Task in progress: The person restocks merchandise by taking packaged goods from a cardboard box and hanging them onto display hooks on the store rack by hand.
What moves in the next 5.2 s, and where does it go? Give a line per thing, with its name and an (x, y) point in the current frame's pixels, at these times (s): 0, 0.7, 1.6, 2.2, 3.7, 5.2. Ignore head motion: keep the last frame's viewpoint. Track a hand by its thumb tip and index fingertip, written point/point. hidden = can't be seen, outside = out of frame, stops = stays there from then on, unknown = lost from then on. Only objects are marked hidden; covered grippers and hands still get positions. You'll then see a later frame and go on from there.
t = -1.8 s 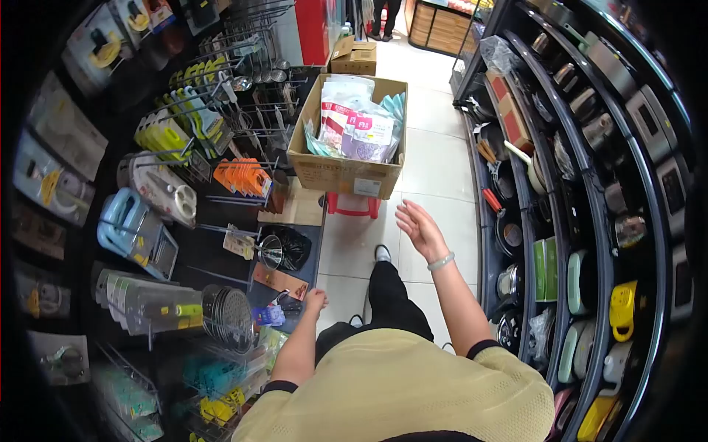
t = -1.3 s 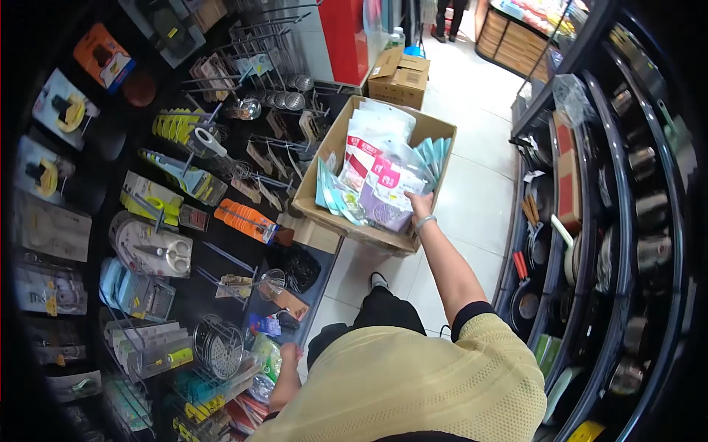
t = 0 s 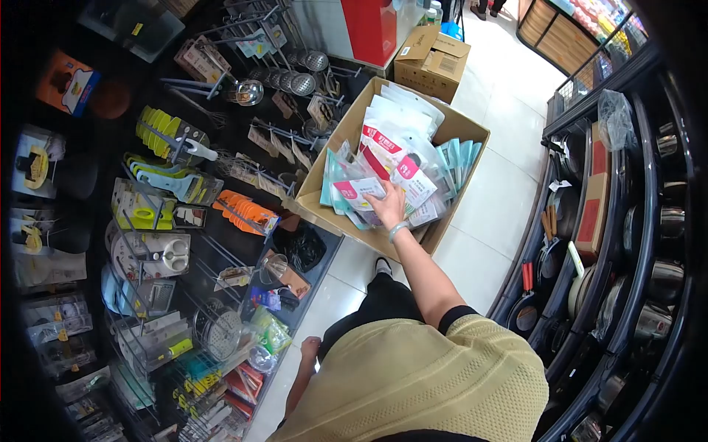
checkered shower cap packet with pink label: hidden hidden hidden (370, 185) hidden outside
purple shower cap packet with pink label: hidden hidden hidden (390, 205) hidden outside
purple shower cap packet with pink label: hidden hidden hidden (411, 209) hidden outside
purple patterned shower cap packet: (413, 186) (406, 192) (395, 196) (428, 212) hidden outside
left hand: (317, 340)/(320, 340) (312, 318)/(314, 318) (315, 329)/(317, 328) (354, 290)/(308, 249) outside outside
right hand: (368, 197)/(385, 182) (416, 195)/(427, 198) (407, 193)/(410, 193) (442, 213)/(433, 194) unknown

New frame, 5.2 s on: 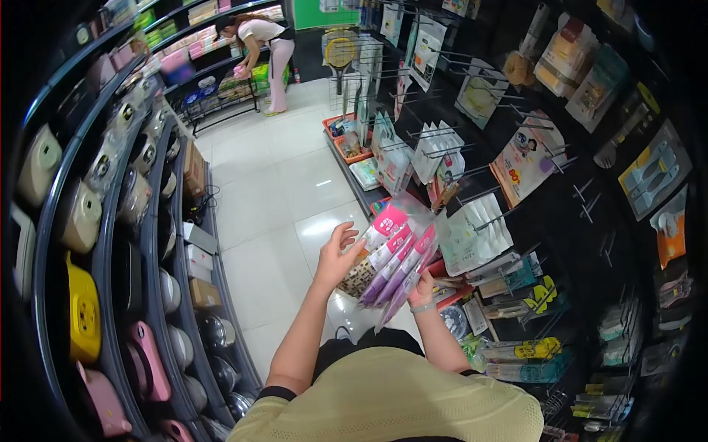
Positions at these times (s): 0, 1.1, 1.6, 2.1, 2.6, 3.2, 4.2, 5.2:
yellow shower cap packet with pink label: (374, 234) (341, 91) (349, 71) (351, 61) (358, 58) (391, 64) (374, 38) (374, 38)
checkered shower cap packet with pink label: (367, 267) (337, 118) (367, 95) (362, 81) (378, 78) (365, 65) (338, 61) (342, 66)
purple shower cap packet with pink label: (386, 269) (346, 133) (377, 120) (370, 109) (386, 103) (367, 103) (341, 100) (342, 106)
purple shower cap packet with pink label: (396, 273) (354, 135) (380, 122) (370, 111) (388, 106) (363, 104) (340, 103) (342, 110)
purple patterned shower cap packet: (407, 277) (364, 138) (384, 124) (370, 112) (390, 107) (358, 104) (339, 106) (342, 112)
left hand: (363, 242)/(352, 225) (333, 92)/(334, 94) (349, 67)/(349, 70) (353, 61)/(354, 62) (354, 63)/(356, 65) (390, 60)/(392, 62) (334, 73)/(342, 77) (330, 70)/(336, 72)
right hand: (425, 268)/(413, 255) (374, 132)/(377, 127) (388, 117)/(391, 116) (380, 106)/(385, 107) (397, 101)/(401, 102) (363, 102)/(373, 105) (340, 106)/(347, 106) (342, 112)/(348, 112)

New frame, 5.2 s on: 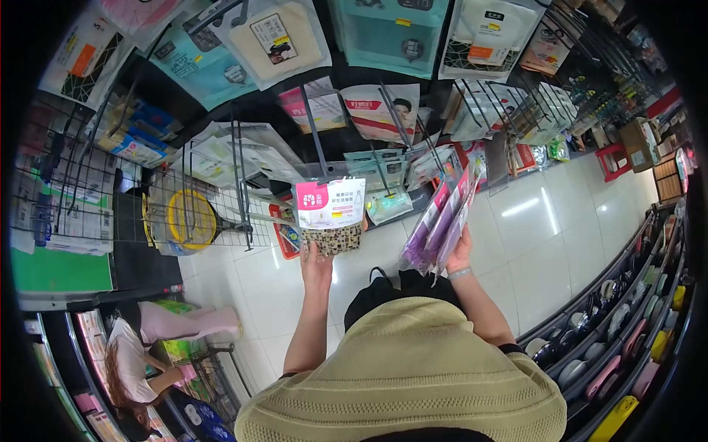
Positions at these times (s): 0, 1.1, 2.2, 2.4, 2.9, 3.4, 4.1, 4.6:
checkered shower cap packet with pink label: (331, 214) (329, 191) (320, 119) stops
purple shower cap packet with pink label: (426, 224) (425, 223) (381, 226) (370, 225) (342, 203) (335, 179) (323, 129) (323, 129)
purple shower cap packet with pink label: (442, 223) (443, 219) (392, 222) (400, 212) (405, 215) (407, 217) (394, 202) (362, 224)
purple patterned shower cap packet: (457, 223) (457, 220) (414, 225) (422, 225) (426, 230) (429, 228) (405, 238) (401, 239)
left hand: (313, 243)/(307, 229) (316, 220)/(316, 208) (386, 193)/(389, 193) (349, 197)/(353, 199) (308, 182)/(314, 188) (299, 163)/(304, 167) (351, 192)/(355, 183) (346, 205)/(350, 203)
right hand: (467, 223)/(450, 214) (467, 219)/(451, 210) (429, 221)/(422, 211) (441, 222)/(434, 211) (447, 225)/(435, 215) (447, 225)/(439, 214) (424, 230)/(426, 213) (420, 234)/(419, 219)

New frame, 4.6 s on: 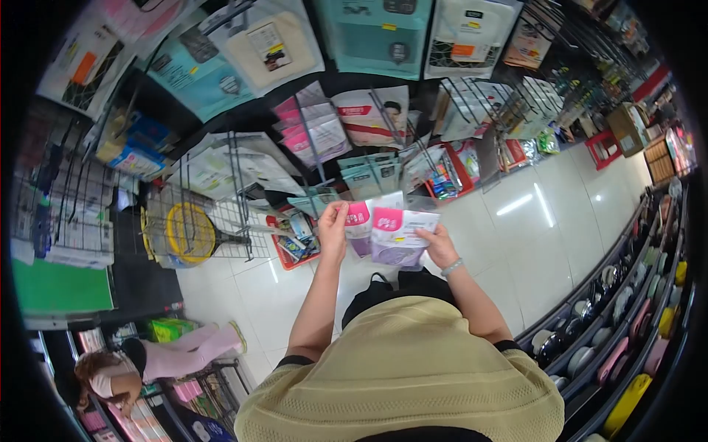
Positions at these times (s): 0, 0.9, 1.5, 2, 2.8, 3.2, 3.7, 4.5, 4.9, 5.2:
purple shower cap packet with pink label: (361, 224) (336, 198) (318, 147) (315, 147) (315, 147) (315, 147) hidden hidden hidden hidden
purple patterned shower cap packet: (400, 236) (410, 234) (410, 236) (389, 240) (337, 206) (335, 197) (317, 144) stops
left hand: (345, 206)/(348, 204) (302, 187)/(306, 190) (292, 150)/(290, 149) (370, 214)/(369, 208) (301, 189)/(305, 192) (301, 184)/(304, 183) (292, 150)/(294, 150) (471, 235)/(473, 228) (493, 217)/(490, 216) (479, 218)/(474, 218)
right hand: (418, 230)/(416, 216) (428, 231)/(427, 217) (429, 231)/(426, 220) (405, 232)/(400, 218) (424, 225)/(420, 210) (421, 224)/(415, 211) (443, 243)/(437, 230) (520, 232)/(513, 222) (561, 258)/(556, 254) (539, 294)/(537, 295)

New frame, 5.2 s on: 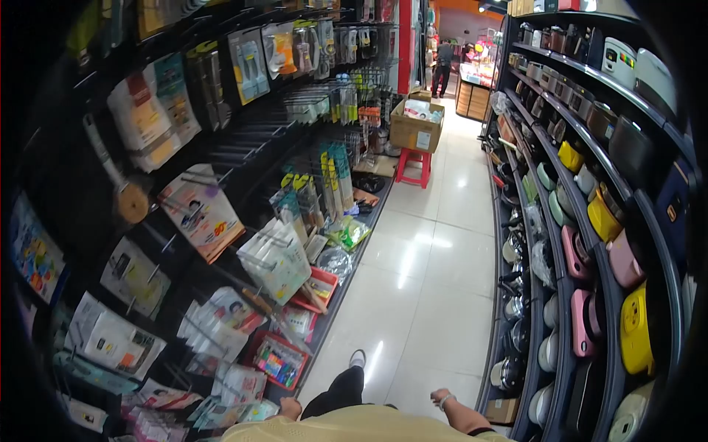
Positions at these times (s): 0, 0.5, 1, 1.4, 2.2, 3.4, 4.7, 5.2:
red and white pouch with woman's face: hidden hidden (414, 114) (414, 114) (414, 114) (414, 116) (414, 96) (419, 135)
red and white pouch with woman's face: hidden hidden hidden hidden hidden hidden (408, 87) (425, 120)
left hand: (299, 403)/(297, 405) (356, 275)/(355, 277) (382, 246)/(376, 250) (374, 230)/(371, 232) (405, 162)/(404, 165) (406, 144)/(403, 145) (415, 102)/(403, 100) (426, 119)/(424, 121)
right hand: (427, 394)/(427, 394) (415, 286)/(414, 286) (463, 323)/(462, 325) (459, 201)/(458, 204) (464, 136)/(463, 140) (422, 107)/(425, 104) (419, 82)/(418, 81) (417, 107)/(415, 109)

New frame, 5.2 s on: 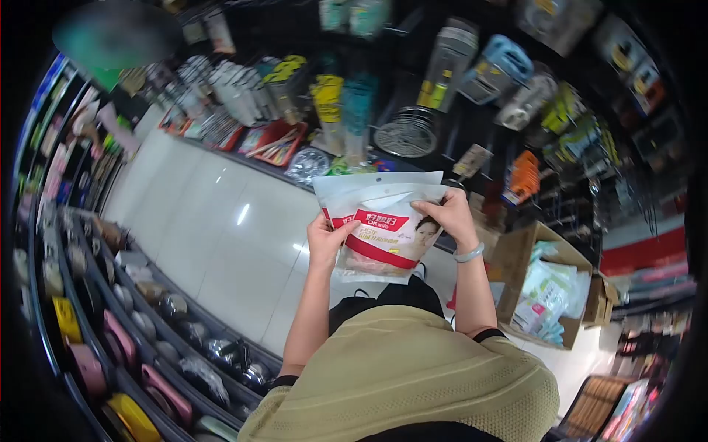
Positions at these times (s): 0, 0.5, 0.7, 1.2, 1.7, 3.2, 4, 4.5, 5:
red and white pouch with woman's face: (387, 234) (298, 212) (260, 198) (205, 173) (171, 144) (150, 100) (141, 99) stops
red and white pouch with woman's face: (341, 212) (243, 217) (206, 202) (161, 178) (139, 144) (143, 84) stops
left hand: (356, 223)/(349, 214) (252, 213)/(248, 213) (218, 197)/(213, 195) (169, 172)/(165, 173) (138, 148)/(139, 143) (137, 83)/(140, 84) stops
right hand: (417, 203)/(418, 199) (295, 175)/(294, 169) (247, 151)/(247, 136) (188, 135)/(187, 133) (155, 118)/(155, 116) (146, 88)/(147, 86) (139, 91)/(140, 90) (141, 87)/(141, 86) (136, 91)/(137, 89)

